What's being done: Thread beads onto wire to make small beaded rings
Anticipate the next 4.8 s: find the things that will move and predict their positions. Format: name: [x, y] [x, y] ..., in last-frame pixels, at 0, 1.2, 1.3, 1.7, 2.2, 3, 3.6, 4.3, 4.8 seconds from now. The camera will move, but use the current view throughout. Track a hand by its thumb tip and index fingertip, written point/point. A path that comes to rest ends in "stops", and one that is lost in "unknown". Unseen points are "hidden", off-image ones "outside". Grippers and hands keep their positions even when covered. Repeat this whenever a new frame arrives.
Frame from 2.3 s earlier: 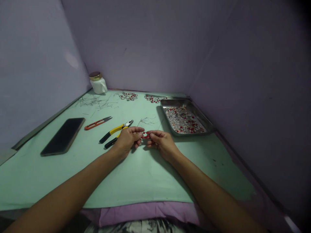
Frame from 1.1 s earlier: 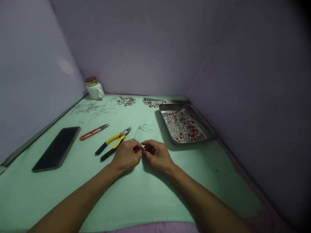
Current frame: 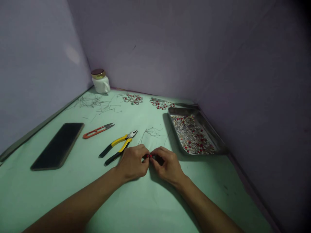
red beaded wire ring: [150, 156] [152, 156] [151, 155] [154, 148] [153, 152] [154, 148] [149, 146] [155, 147] [153, 148]
left hand: [147, 158]/[149, 159] [148, 156]/[151, 160] [148, 156]/[150, 160] [152, 155]/[153, 149] [152, 152]/[152, 153] [154, 154]/[152, 139] [149, 149]/[152, 144] [139, 134]/[147, 136] [152, 154]/[151, 138]
right hand: [154, 159]/[150, 157] [154, 158]/[152, 161] [154, 159]/[152, 162] [155, 151]/[154, 152] [151, 155]/[152, 155] [157, 153]/[155, 143] [151, 175]/[149, 177] [141, 186]/[135, 158] [145, 183]/[137, 182]

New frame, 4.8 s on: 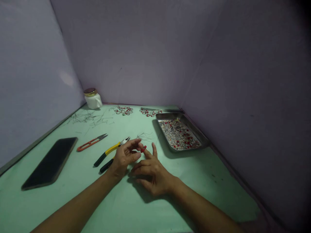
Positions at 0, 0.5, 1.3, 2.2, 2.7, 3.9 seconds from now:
left hand: [141, 153]/[141, 141] [143, 154]/[141, 156] [143, 149]/[145, 147] [143, 149]/[144, 148] [143, 150]/[143, 147] [145, 157]/[148, 150]
right hand: [138, 182]/[131, 182] [138, 184]/[130, 188] [140, 179]/[141, 182] [140, 178]/[142, 182] [140, 176]/[139, 179] [144, 156]/[142, 150]

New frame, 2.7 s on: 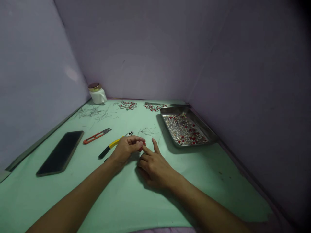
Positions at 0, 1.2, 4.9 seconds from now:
red beaded wire ring: [143, 145] [144, 148] [135, 109]
left hand: [145, 144]/[146, 142] [147, 151]/[151, 144] [138, 149]/[141, 152]
right hand: [142, 169]/[142, 172] [146, 150]/[144, 144] [192, 125]/[187, 121]

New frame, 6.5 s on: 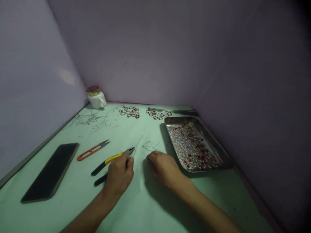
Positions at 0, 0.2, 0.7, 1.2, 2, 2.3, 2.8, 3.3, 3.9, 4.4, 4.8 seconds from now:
long thin wire strand: [136, 148] [132, 143] [129, 148] [142, 162] [141, 155] [147, 164] [149, 166] [146, 166] [140, 177] [140, 189] [138, 195]
small tangle of bent wire: [150, 146] [147, 140] hidden hidden [117, 128] stops
left hand: [131, 158]/[131, 165] [128, 158]/[127, 165] [126, 163]/[126, 169] [134, 174]/[133, 184] [136, 172]/[133, 182] [145, 181]/[141, 191] [145, 183]/[139, 194] [139, 171]/[137, 175] [138, 171]/[138, 174] [140, 178]/[136, 184] [139, 184]/[135, 189]
right hand: [155, 164]/[150, 163] [147, 151]/[142, 146] [141, 141]/[141, 143] [142, 141]/[142, 143] [147, 155]/[142, 155] [146, 164]/[146, 166] [149, 168]/[149, 166] [145, 168]/[148, 170] [142, 177]/[143, 180] [142, 185]/[141, 179] [142, 190]/[139, 180]

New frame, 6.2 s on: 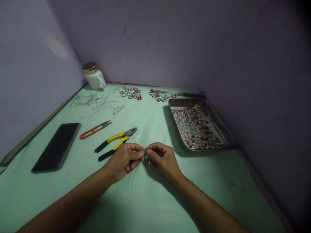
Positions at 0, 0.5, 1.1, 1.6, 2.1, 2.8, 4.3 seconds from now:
long thin wire strand: [144, 156] [144, 160] [143, 159] [144, 151] [153, 146] [145, 154] [144, 157]
left hand: [146, 152]/[144, 155] [146, 157]/[142, 163] [144, 159]/[141, 162] [141, 149]/[140, 153] [125, 144]/[126, 138] [145, 160]/[141, 164] [142, 162]/[140, 162]
right hand: [146, 151]/[147, 152] [146, 154]/[148, 158] [145, 158]/[144, 160] [147, 149]/[147, 152] [154, 143]/[154, 147] [150, 155]/[146, 155] [152, 158]/[145, 158]

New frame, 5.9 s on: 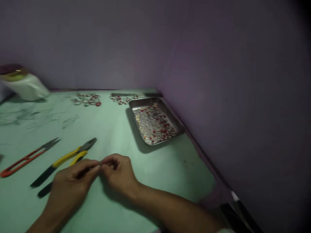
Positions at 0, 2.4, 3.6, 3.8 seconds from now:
long thin wire strand: [101, 164] [111, 164] [105, 158] [107, 158]
left hand: [99, 165]/[101, 164] [108, 161]/[108, 165] [103, 158]/[104, 156] [102, 159]/[106, 160]
right hand: [102, 167]/[99, 164] [107, 153]/[103, 160] [110, 159]/[104, 160] [112, 158]/[105, 161]

